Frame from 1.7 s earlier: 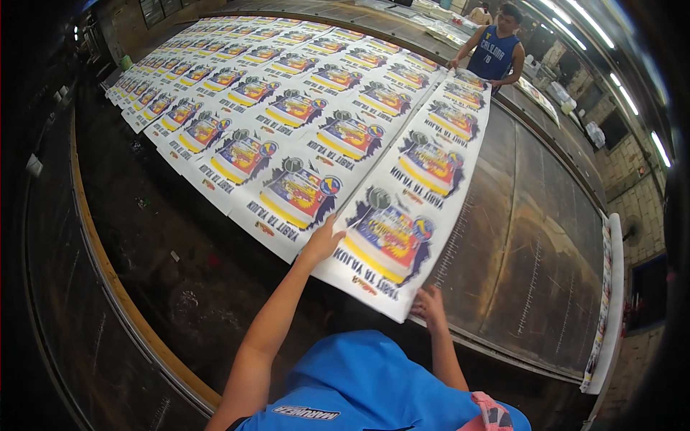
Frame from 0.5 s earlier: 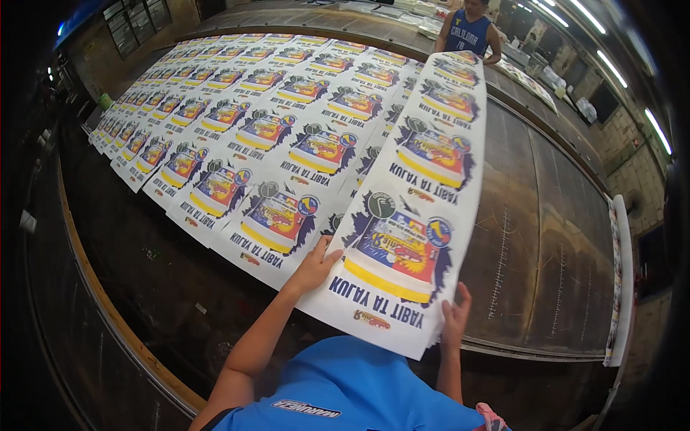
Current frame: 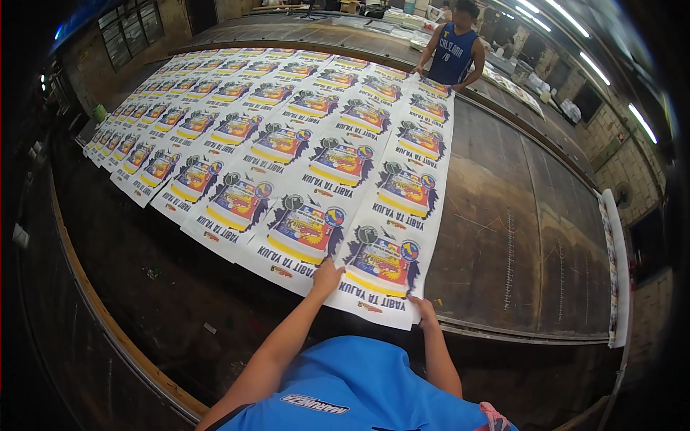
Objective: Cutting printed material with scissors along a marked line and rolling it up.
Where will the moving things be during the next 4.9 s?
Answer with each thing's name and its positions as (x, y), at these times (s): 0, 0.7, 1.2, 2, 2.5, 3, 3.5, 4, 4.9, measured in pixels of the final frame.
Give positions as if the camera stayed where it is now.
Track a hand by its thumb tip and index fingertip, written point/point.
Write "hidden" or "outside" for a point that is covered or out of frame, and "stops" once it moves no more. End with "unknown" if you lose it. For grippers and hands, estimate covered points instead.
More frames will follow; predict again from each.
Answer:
stack of printed white strips: (408, 185) (361, 173) (323, 167) (261, 121) (258, 146) (213, 126) (211, 126) (221, 129) (172, 105)
left hand: (344, 268)/(331, 262) (297, 238)/(296, 230) (264, 247)/(258, 243) (212, 191)/(217, 190) (208, 217)/(205, 216) (186, 191)/(193, 193) (168, 191)/(168, 191) (171, 196)/(172, 202) (135, 163)/(140, 165)
right hand: (411, 296)/(412, 295) (391, 268)/(391, 262) (333, 275)/(336, 274) (301, 224)/(310, 216) (270, 240)/(289, 240) (224, 185)/(230, 184) (209, 209)/(213, 210) (205, 214)/(210, 216) (166, 181)/(177, 177)

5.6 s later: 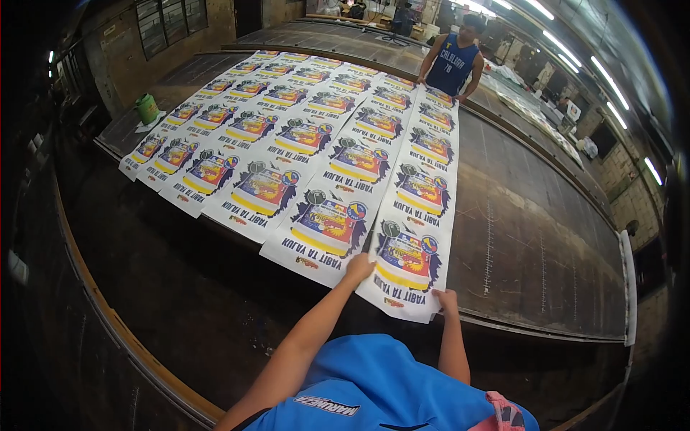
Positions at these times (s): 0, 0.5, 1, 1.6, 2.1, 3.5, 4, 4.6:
stack of printed white strips: (422, 189) (408, 156) (358, 173) (351, 128) (286, 131) (222, 80) (249, 126) (257, 126)
left hand: (379, 263)/(371, 260) (360, 226)/(357, 221) (285, 251)/(282, 246) (285, 206)/(291, 207) (234, 201)/(234, 196) (188, 183)/(184, 174) (170, 171)/(162, 163) (169, 147)/(171, 148)
right hand: (434, 291)/(435, 294) (435, 265)/(428, 267) (371, 265)/(378, 267) (377, 194)/(381, 192) (298, 219)/(300, 220) (217, 104)/(228, 100) (223, 200)/(234, 199) (226, 208)/(233, 209)

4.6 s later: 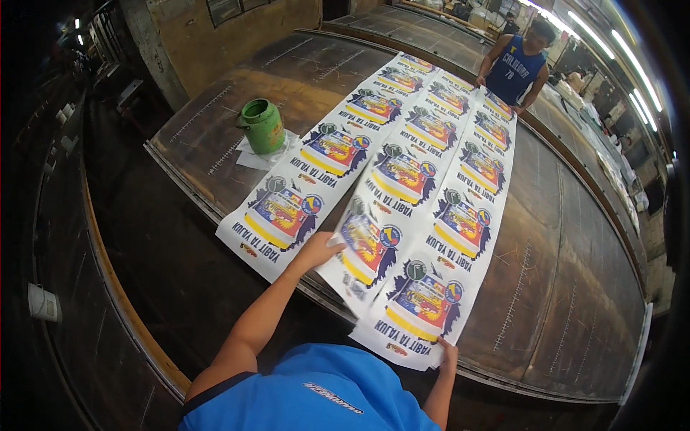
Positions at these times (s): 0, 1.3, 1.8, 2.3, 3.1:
single printed white strip: (402, 172) (365, 152) (374, 160) (379, 158) (378, 99)
left hand: (339, 247)/(334, 241) (267, 218)/(268, 226) (247, 229)/(249, 225) (275, 239)/(270, 235) (272, 121)/(275, 117)
right hand: (437, 336)/(439, 332) (433, 327)/(432, 326) stops

